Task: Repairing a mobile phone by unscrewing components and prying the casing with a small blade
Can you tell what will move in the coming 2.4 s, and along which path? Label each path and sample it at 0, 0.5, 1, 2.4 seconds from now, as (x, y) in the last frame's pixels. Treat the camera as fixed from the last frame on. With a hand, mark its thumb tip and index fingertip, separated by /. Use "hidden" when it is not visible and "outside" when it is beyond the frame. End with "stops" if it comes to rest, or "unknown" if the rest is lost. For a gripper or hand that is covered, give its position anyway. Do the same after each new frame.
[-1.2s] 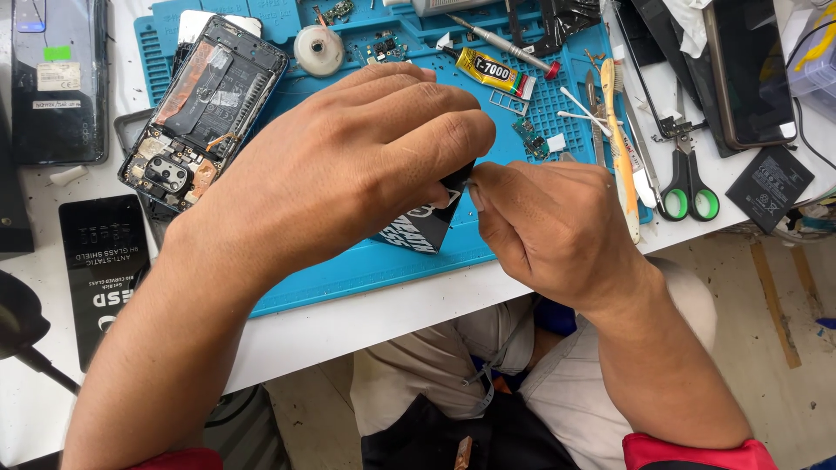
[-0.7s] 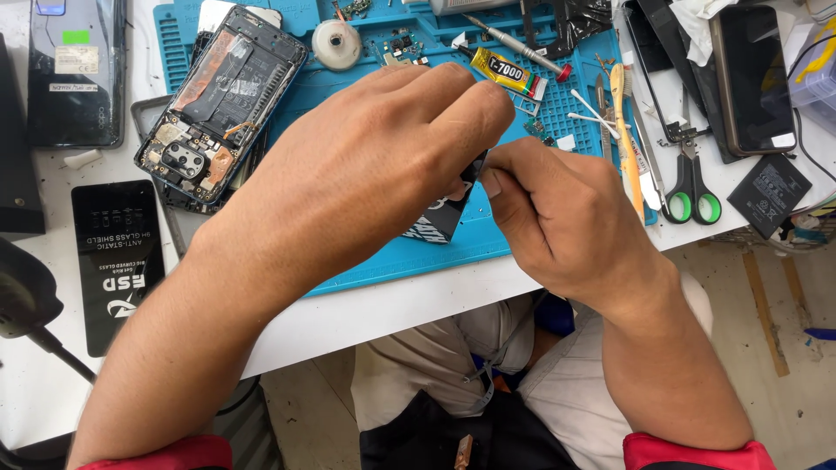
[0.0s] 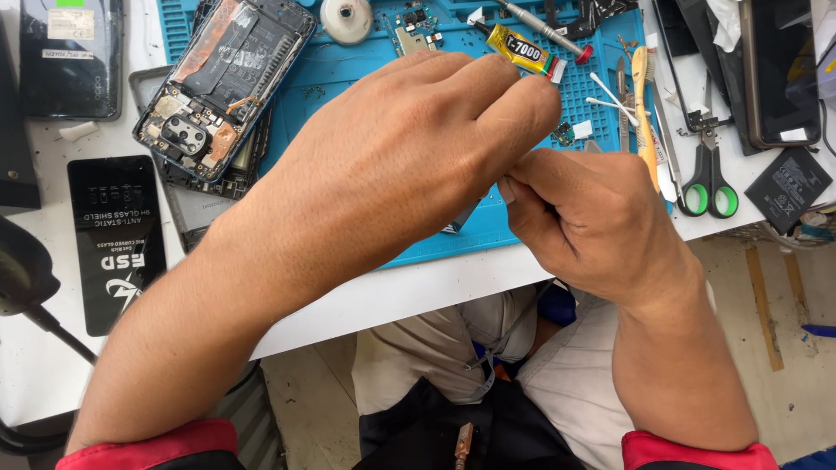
left hand: (455, 140)/(497, 137) (488, 136)/(500, 145) (488, 149)/(504, 150) (454, 146)/(495, 137)
right hand: (515, 177)/(530, 201) (515, 186)/(528, 209) (514, 192)/(517, 204) (493, 202)/(527, 225)

